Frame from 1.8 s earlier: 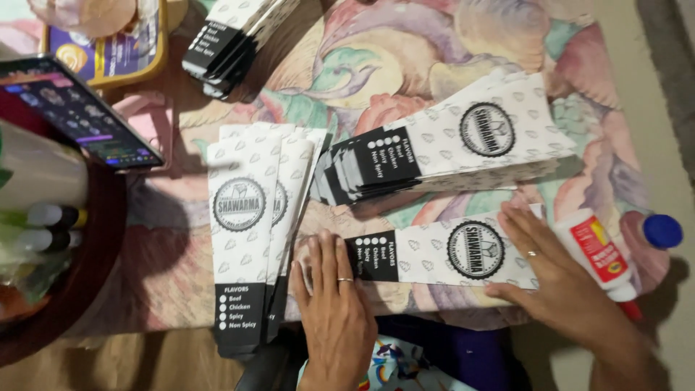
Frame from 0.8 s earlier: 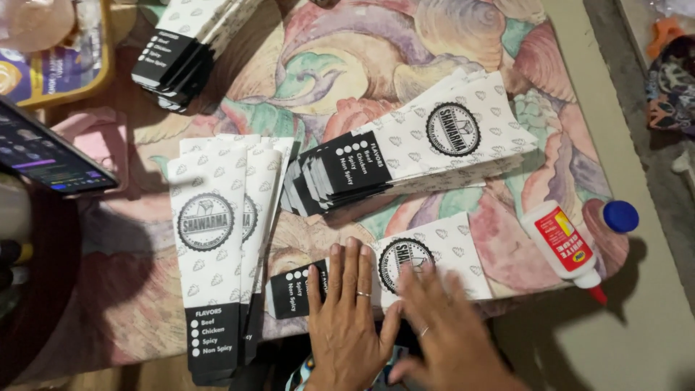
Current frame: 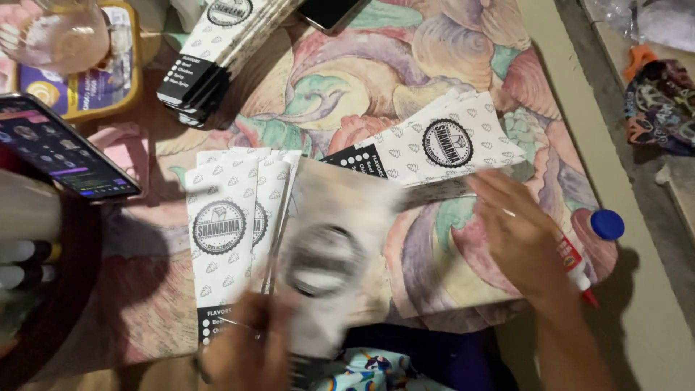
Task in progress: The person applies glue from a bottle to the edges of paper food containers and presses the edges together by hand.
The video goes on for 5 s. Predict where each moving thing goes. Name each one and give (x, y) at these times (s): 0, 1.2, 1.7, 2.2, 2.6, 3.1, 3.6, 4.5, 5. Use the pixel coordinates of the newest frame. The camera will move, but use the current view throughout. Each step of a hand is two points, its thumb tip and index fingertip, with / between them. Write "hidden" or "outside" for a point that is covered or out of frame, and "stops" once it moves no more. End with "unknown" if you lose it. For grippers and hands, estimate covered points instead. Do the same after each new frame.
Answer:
white glue bottle with red label: (571, 256) (620, 268) (551, 293) (560, 293) (527, 296) (387, 315) (565, 258) (548, 241) (548, 241)
shawarma paper sleeve: (320, 272) (226, 269) stops
shawarma paper sleeve: (424, 151) (413, 265) (420, 266) (418, 262) (418, 258) (416, 255) (418, 265) (411, 269) (407, 269)
left hand: (285, 311)/(278, 309) (379, 300)/(390, 279) (372, 265)/(368, 267) (370, 263)/(368, 264) (373, 255)/(369, 262) (375, 241)/(373, 256) (401, 294)/(397, 276) (357, 326)/(358, 300) (414, 349)/(401, 298)
right hand: (481, 203)/(472, 179) (593, 275)/(614, 272) (545, 297)/(575, 282) (553, 294)/(582, 288) (522, 300)/(547, 301) (381, 323)/(398, 292) (563, 251)/(590, 232) (479, 297)/(472, 291) (422, 339)/(428, 298)

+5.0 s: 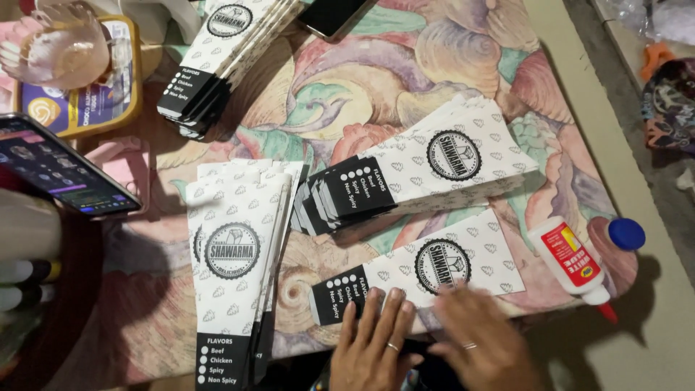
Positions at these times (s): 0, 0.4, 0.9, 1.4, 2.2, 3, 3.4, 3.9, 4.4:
white glue bottle with red label: (570, 258) (570, 258) (570, 258) (570, 258) (578, 293) (583, 298) (581, 293) (430, 334) (584, 282)
shawarma paper sleeve: (416, 276) (414, 271) (385, 311) (236, 262) (246, 276) stops
shawarma paper sleeve: (428, 166) (428, 166) (428, 166) (422, 267) (436, 272) (438, 280) (439, 278) (440, 275) (438, 281)
left hand: (424, 359)/(410, 305) (395, 341)/(335, 288) (343, 340)/(341, 320) (283, 280)/(276, 247) (391, 280)/(388, 282) (391, 285)/(386, 292) (392, 282)/(389, 292) (388, 272)/(381, 287) (406, 312)/(411, 308)
right hand: (432, 347)/(438, 305) (508, 286)/(506, 280) (464, 183)/(445, 158) (509, 282)/(496, 259) (566, 300)/(577, 296) (571, 300)/(603, 289) (568, 294)/(592, 288) (415, 341)/(426, 310) (579, 280)/(613, 247)

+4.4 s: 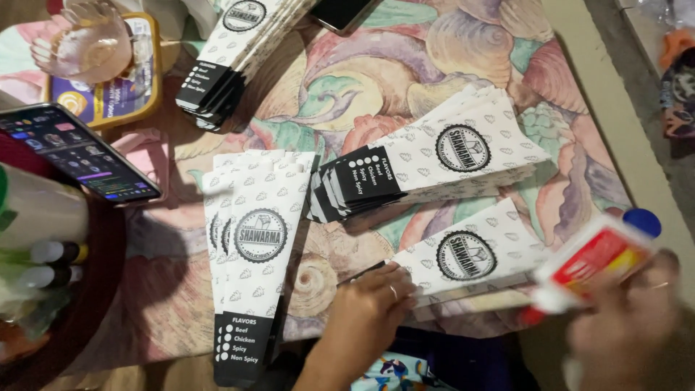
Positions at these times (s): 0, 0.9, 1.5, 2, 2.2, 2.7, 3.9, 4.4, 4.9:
white glue bottle with red label: (589, 266) (585, 236) (585, 236) (585, 236) (585, 236) (585, 236) (585, 236) (656, 273) (623, 295)
shawarma paper sleeve: (443, 265) (441, 264) (444, 260) (454, 270) (442, 274) (259, 251) (247, 249) stops
shawarma paper sleeve: (435, 159) (435, 159) (435, 159) (435, 159) (435, 159) (435, 159) (462, 251) (468, 252) (469, 255)
left hand: (412, 296)/(416, 293) (392, 317)/(414, 295) (442, 323)/(437, 285) (438, 304)/(438, 297) (433, 312)/(434, 301) (233, 288)/(208, 267) (413, 280)/(417, 271) (402, 262)/(403, 261) (400, 264)/(401, 262)
right hand: (586, 268)/(622, 234) (482, 315)/(486, 273) (523, 295)/(533, 264) (538, 281)/(552, 262) (557, 287)/(561, 267) (472, 186)/(467, 157) (573, 259)/(601, 214) (622, 286)/(625, 280) (592, 297)/(607, 315)

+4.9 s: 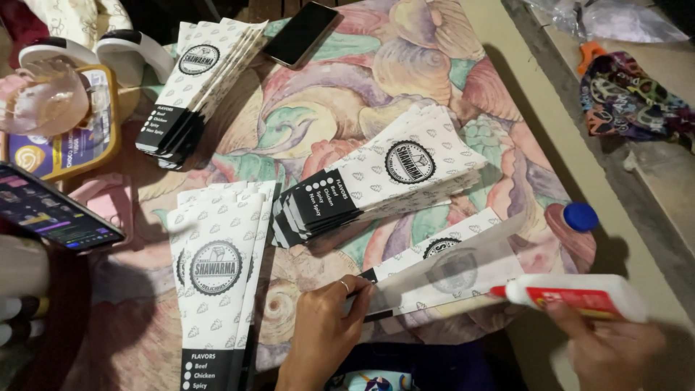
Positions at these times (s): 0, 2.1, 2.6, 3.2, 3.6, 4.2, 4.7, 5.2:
white glue bottle with red label: (572, 296) (539, 282) (537, 234) (537, 239) stops
shawarma paper sleeve: (431, 274) (432, 280) (426, 278) (425, 277) (422, 279) (414, 278) (407, 283) (410, 299)
left hand: (369, 290)/(370, 288) (383, 316)/(384, 314) (387, 317)/(383, 318) (389, 320)/(386, 317) (380, 339)/(385, 321) (393, 314)/(382, 285) (394, 307)/(374, 266) (391, 322)/(390, 317)
right hand: (557, 298)/(572, 314) (536, 282)/(573, 239) (536, 259)/(538, 257) (486, 297)/(479, 291) (412, 353)/(408, 302) (481, 310)/(489, 280) (420, 291)/(424, 240) (435, 195)/(418, 171)

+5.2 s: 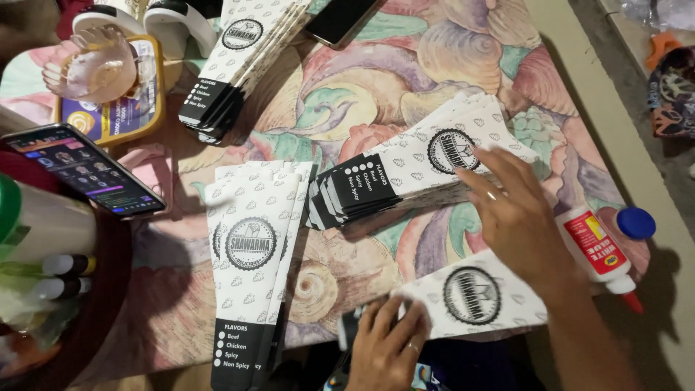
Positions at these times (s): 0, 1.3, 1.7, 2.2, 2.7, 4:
white glue bottle with red label: (596, 247) (657, 288) (565, 311) (613, 306) (592, 305) (591, 260)
shawarma paper sleeve: (447, 304) (237, 262) stops
shawarma paper sleeve: (426, 162) (443, 270) (447, 272) (451, 273) (451, 274) (445, 276)
left hand: (427, 326)/(424, 320) (398, 297)/(404, 284) (395, 275)/(391, 278) (394, 275)/(389, 280) (395, 272)/(393, 278) (407, 315)/(411, 307)
right hand: (481, 197)/(465, 171) (621, 295)/(653, 279) (543, 318)/(565, 299) (607, 309)/(614, 321) (584, 307)/(602, 330) (593, 264)/(618, 239)

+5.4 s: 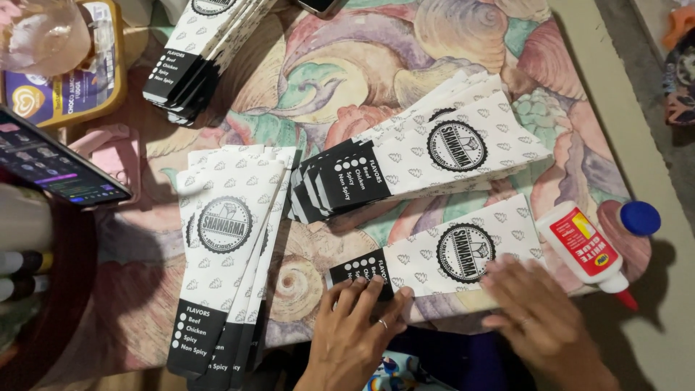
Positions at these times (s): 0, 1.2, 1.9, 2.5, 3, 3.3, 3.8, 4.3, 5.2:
white glue bottle with red label: (583, 247) (583, 247) (583, 247) (583, 247) (583, 247) (583, 247) (590, 266) (586, 314) (596, 314)
shawarma paper sleeve: (437, 261) (430, 255) (391, 275) (394, 272) (229, 248) (214, 268) (222, 286) stops
shawarma paper sleeve: (427, 156) (427, 156) (427, 156) (427, 156) (428, 183) (418, 253) (432, 266) (447, 271) (453, 266)
left hand: (405, 316)/(408, 291) (400, 282)/(386, 239) (396, 307)/(378, 258) (387, 296)/(393, 292) (189, 272)/(165, 253) (241, 265)/(241, 258) (405, 297)/(407, 281) (406, 264)/(396, 265) (405, 256)/(397, 262)
right hand: (484, 317)/(484, 279) (451, 281)/(469, 203) (400, 300)/(412, 230) (504, 186)/(496, 172) (474, 191)/(463, 194) (471, 275)/(466, 270) (569, 274)/(599, 254) (569, 316)/(608, 311) (575, 307)/(614, 309)

